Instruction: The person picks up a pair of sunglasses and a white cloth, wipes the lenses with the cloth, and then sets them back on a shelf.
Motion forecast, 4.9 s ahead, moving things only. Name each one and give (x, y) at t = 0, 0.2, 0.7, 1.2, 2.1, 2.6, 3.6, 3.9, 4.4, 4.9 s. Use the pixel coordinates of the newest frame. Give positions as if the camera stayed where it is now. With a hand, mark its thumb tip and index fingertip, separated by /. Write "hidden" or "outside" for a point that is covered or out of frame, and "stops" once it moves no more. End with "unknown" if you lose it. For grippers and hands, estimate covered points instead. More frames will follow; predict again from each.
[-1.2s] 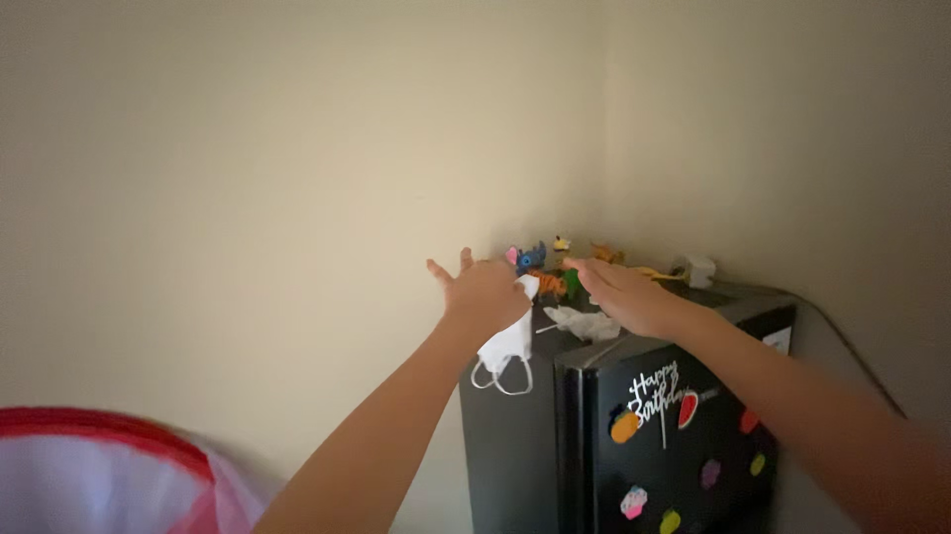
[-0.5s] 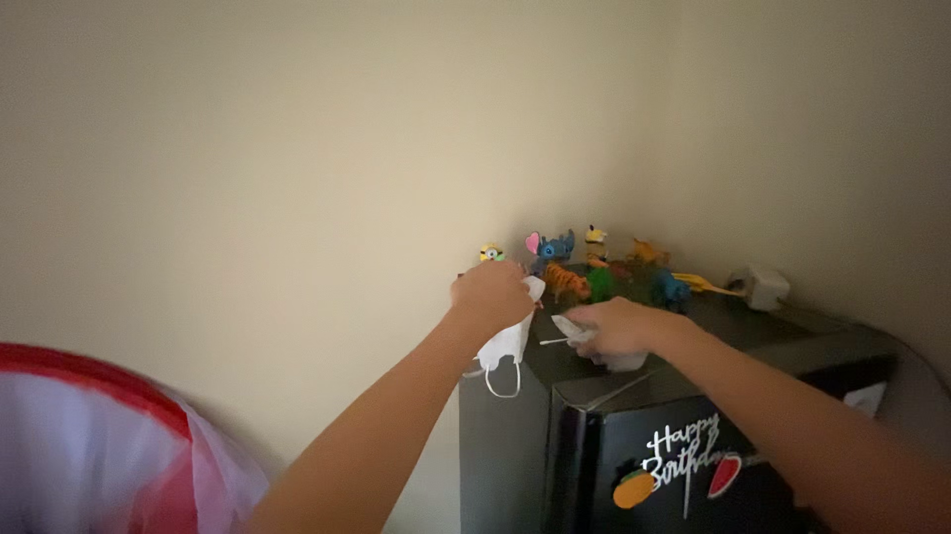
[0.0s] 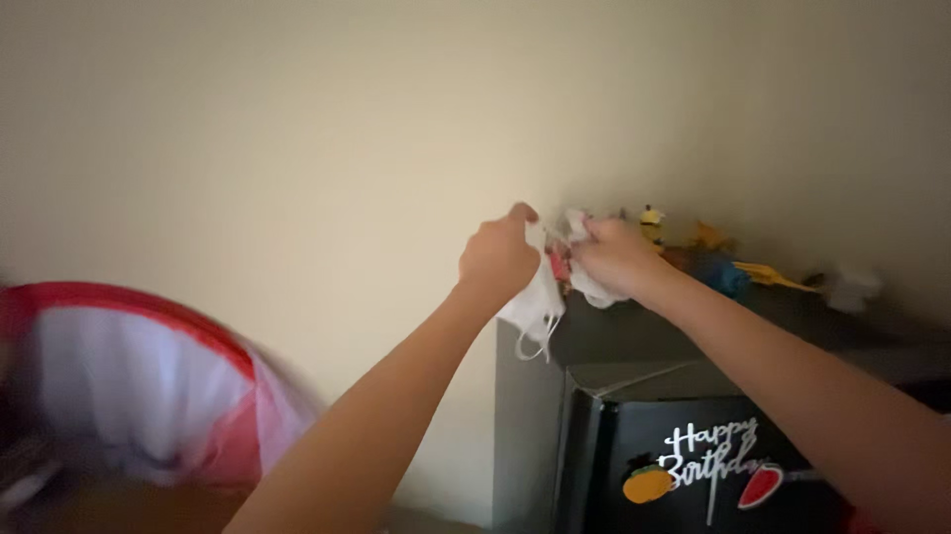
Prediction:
white face mask: (535, 303) (536, 291) (523, 336) outside hidden hidden hidden hidden hidden hidden
crumpled white tissue with cotton swab: (590, 267) (563, 234) (523, 244) (796, 436) hidden hidden hidden hidden hidden hidden
left hand: (520, 251)/(530, 219) (512, 235)/(523, 200) (515, 244)/(525, 227) (741, 418)/(731, 418) unknown
right hand: (574, 246)/(576, 242) (556, 188)/(555, 203) (552, 190)/(507, 227) (756, 407)/(731, 394) unknown

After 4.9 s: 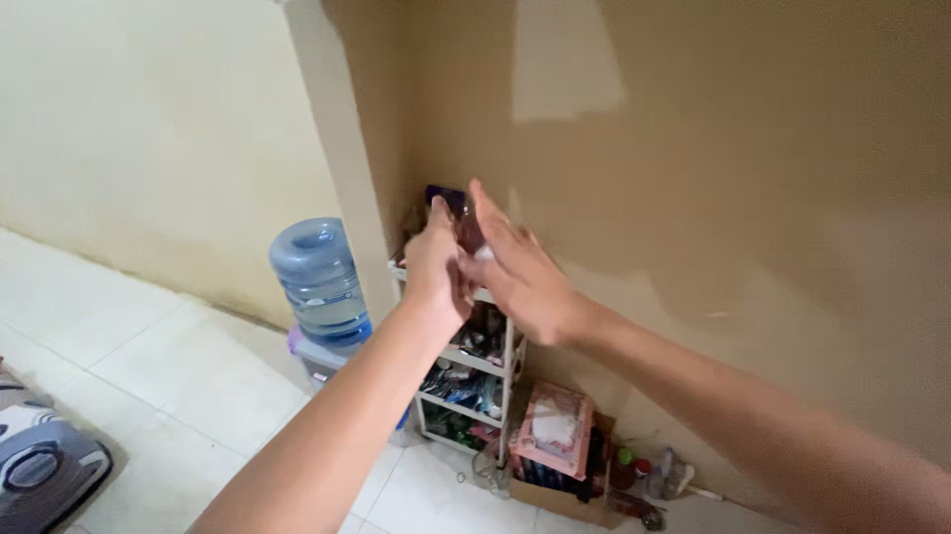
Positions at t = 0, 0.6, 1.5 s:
crumpled white tissue with cotton swab: (481, 255) (253, 176) (155, 166)
left hand: (440, 201)/(467, 219) (249, 177)/(246, 145) (152, 169)/(165, 151)
right hand: (468, 257)/(481, 182) (241, 172)/(266, 137) (138, 167)/(159, 128)

